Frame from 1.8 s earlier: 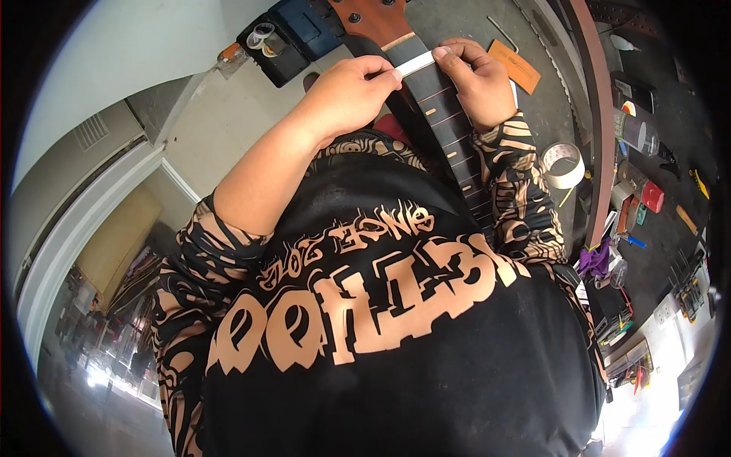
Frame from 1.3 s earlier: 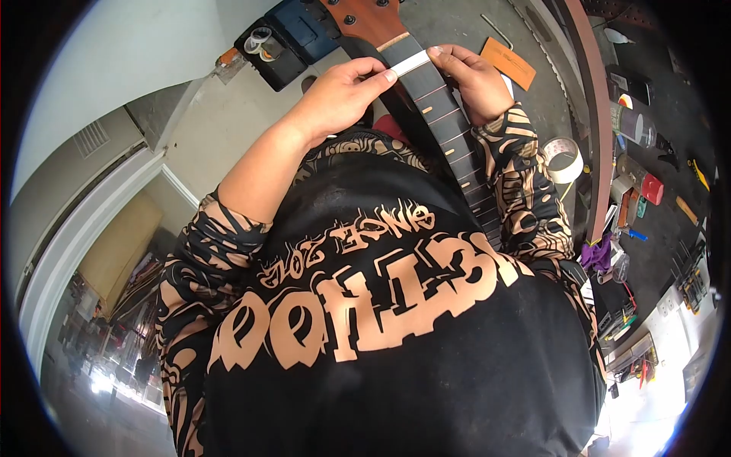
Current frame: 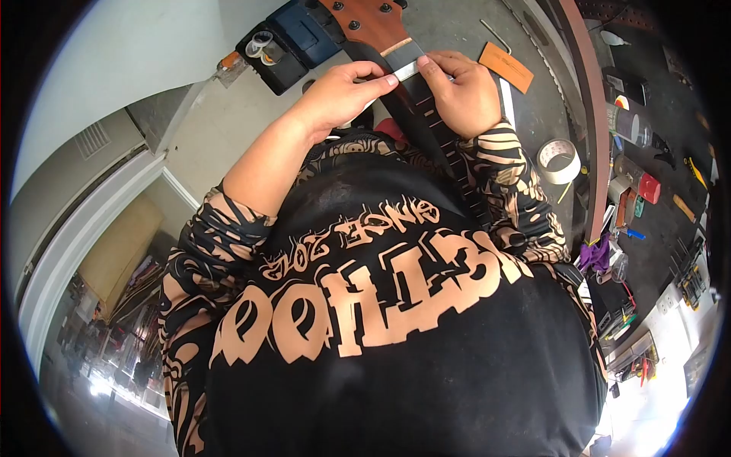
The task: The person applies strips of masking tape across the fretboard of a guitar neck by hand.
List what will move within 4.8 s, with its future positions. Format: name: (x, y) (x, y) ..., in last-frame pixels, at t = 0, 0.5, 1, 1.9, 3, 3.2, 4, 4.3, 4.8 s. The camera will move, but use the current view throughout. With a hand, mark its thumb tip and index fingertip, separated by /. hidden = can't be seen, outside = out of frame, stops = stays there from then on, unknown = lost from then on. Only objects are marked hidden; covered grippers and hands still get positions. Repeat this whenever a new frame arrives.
narrow white masking tape roll: hidden (356, 113) (348, 116) (349, 116) (299, 127) (304, 124) (340, 120) (354, 108) (382, 127)
flat steel blade: (506, 101) (506, 101) (511, 93) (355, 93) (491, 102) (470, 102) stops
left hand: (394, 80)/(390, 88) (392, 82)/(388, 88) (383, 92)/(388, 86) (381, 97)/(393, 95) (326, 104)/(337, 100) (334, 105)/(342, 98) (367, 115)/(373, 108) (366, 122)/(378, 102) (380, 161)/(409, 102)
right hand: (422, 61)/(419, 60) (503, 71)/(506, 71) (506, 103)/(514, 102) (399, 112)/(395, 99) (498, 108)/(508, 103) (481, 87)/(493, 78) (403, 82)/(438, 55) (396, 86)/(438, 54) (411, 116)/(420, 105)

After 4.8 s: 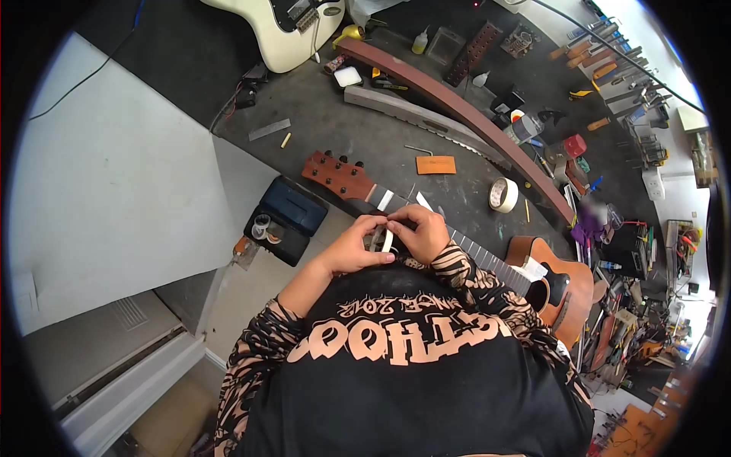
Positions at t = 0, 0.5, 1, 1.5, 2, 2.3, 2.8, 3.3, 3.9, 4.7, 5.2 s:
narrow white masking tape roll: (382, 240) (373, 250) (371, 250) (373, 251) (372, 250) stops
left hand: (390, 259)/(388, 220) (386, 237)/(376, 228) (382, 220)/(387, 226) (381, 216)/(385, 219) (382, 217)/(387, 220) (382, 218)/(388, 220) (381, 218)/(388, 221) (381, 216)/(387, 220) (381, 216)/(386, 220) (384, 213)/(379, 215) (382, 216)/(374, 217)
right hand: (392, 225)/(394, 218) (408, 199)/(408, 196) (397, 187)/(398, 185) (397, 188)/(398, 174) (397, 187)/(399, 174) (397, 187)/(399, 174) (396, 187)/(398, 175) (397, 187)/(401, 172) (395, 189)/(399, 173) (397, 196)/(397, 191) (434, 173)/(435, 171)

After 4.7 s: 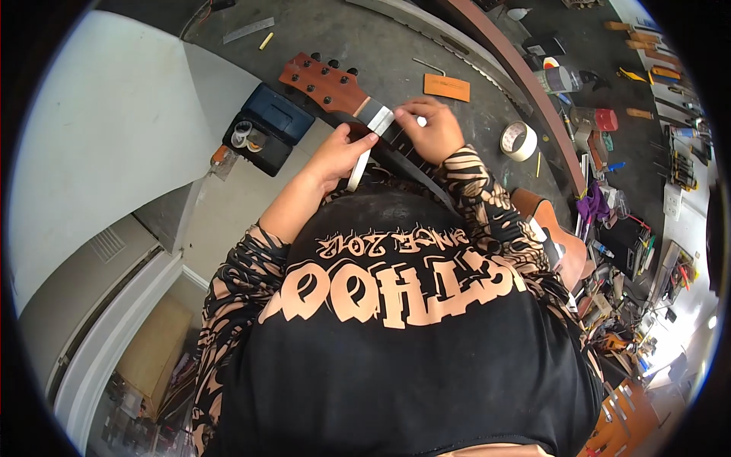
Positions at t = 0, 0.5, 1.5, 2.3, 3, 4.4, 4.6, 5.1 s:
narrow white masking tape roll: (356, 171) (354, 170) (349, 177) (351, 179) (350, 181) (332, 184) (335, 183) (377, 175)
flat steel blade: (421, 121) (421, 121) (422, 124) (427, 107) (372, 148) (423, 117) stops
left hand: (378, 134)/(371, 135) (375, 137)/(365, 136) (370, 151)/(373, 145) (367, 154)/(373, 151) (369, 164)/(374, 150) (350, 169)/(353, 156) (352, 170)/(355, 157) (393, 205)/(393, 153)
right hand: (397, 116)/(398, 110) (446, 97)/(447, 95) (430, 138)/(438, 132) (441, 116)/(443, 108) (391, 160)/(384, 147) (374, 135)/(382, 96) (375, 136)/(384, 93) (396, 158)/(403, 151)

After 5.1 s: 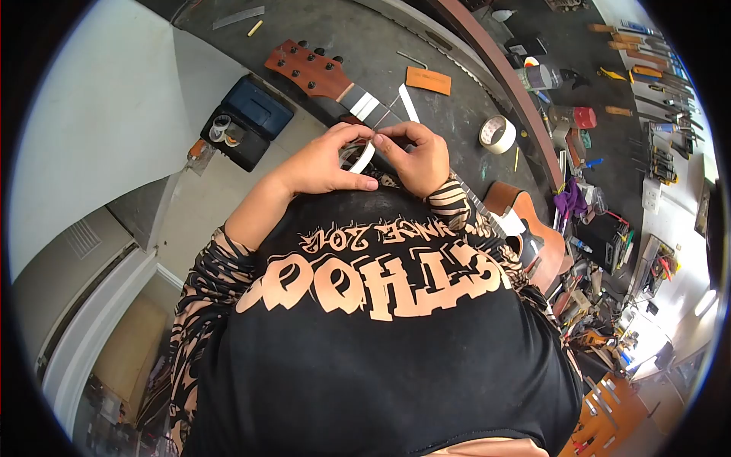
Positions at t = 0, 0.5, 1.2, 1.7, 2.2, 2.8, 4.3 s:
narrow white masking tape roll: (358, 158) (357, 165) (344, 159) (353, 162) (351, 161) (334, 165) (347, 182)
acoustic guitar: (386, 122) (386, 122) (406, 137) (400, 140) (397, 139) (399, 142) (413, 154)
left hand: (373, 187)/(375, 137) (374, 194)/(372, 144) (346, 182)/(360, 149) (354, 185)/(370, 153) (352, 183)/(367, 155) (344, 188)/(347, 150) (376, 156)/(364, 147)
right hand: (377, 140)/(384, 135) (375, 149)/(380, 138) (410, 160)/(423, 110) (399, 161)/(412, 112) (397, 161)/(410, 107) (399, 166)/(412, 117) (392, 116)/(397, 115)

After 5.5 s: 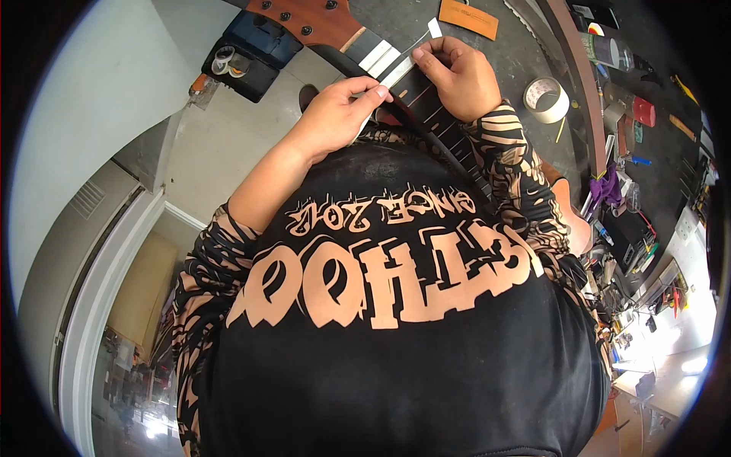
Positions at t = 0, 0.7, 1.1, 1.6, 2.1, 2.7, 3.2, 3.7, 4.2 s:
flat steel blade: (435, 30) (435, 30) (435, 30) (435, 30) (435, 30) (442, 44) (437, 41) (430, 52) (375, 142)
left hand: (385, 92)/(389, 101) (383, 92)/(384, 96) (386, 90)/(386, 96) (384, 90)/(384, 93) (388, 91)/(383, 92) (382, 111)/(383, 88) (373, 126)/(379, 91) (373, 119)/(380, 85) (368, 118)/(382, 91)
right hand: (415, 53)/(420, 55) (413, 52)/(412, 57) (410, 54)/(407, 60) (410, 49)/(408, 51) (421, 63)/(419, 43) (438, 65)/(452, 60) (440, 64)/(450, 61) (454, 64)/(460, 58) (425, 141)/(423, 129)

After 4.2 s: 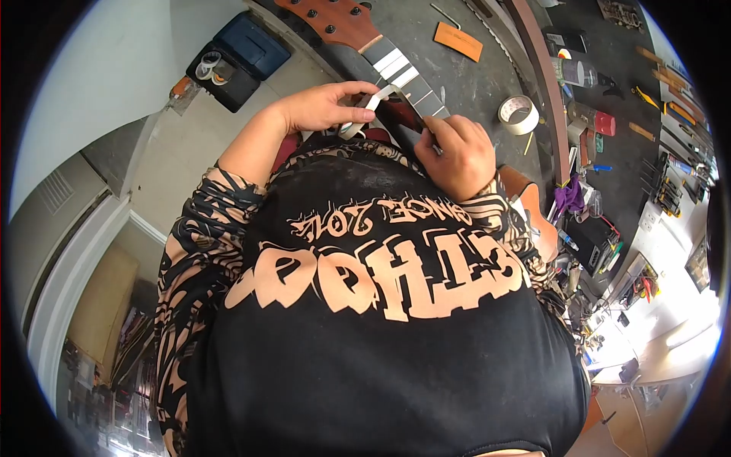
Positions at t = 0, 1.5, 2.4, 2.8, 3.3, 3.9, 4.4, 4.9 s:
narrow white masking tape roll: (358, 120) (330, 122) (327, 106) (391, 135) (378, 122) (365, 135) (358, 137) (359, 139)
flat steel blade: (413, 112) (448, 69) (447, 57) stops
left hand: (372, 115)/(383, 95) (338, 114)/(352, 102) (338, 108)/(351, 90) (401, 155)/(418, 123) (391, 147)/(393, 110) (393, 112)/(395, 99) (384, 113)/(390, 100) (386, 115)/(392, 103)
right hand: (428, 135)/(429, 123) (456, 82)/(455, 74) (424, 94)/(459, 61) (417, 140)/(428, 127) (432, 132)/(433, 130) (427, 69)/(429, 70) stops

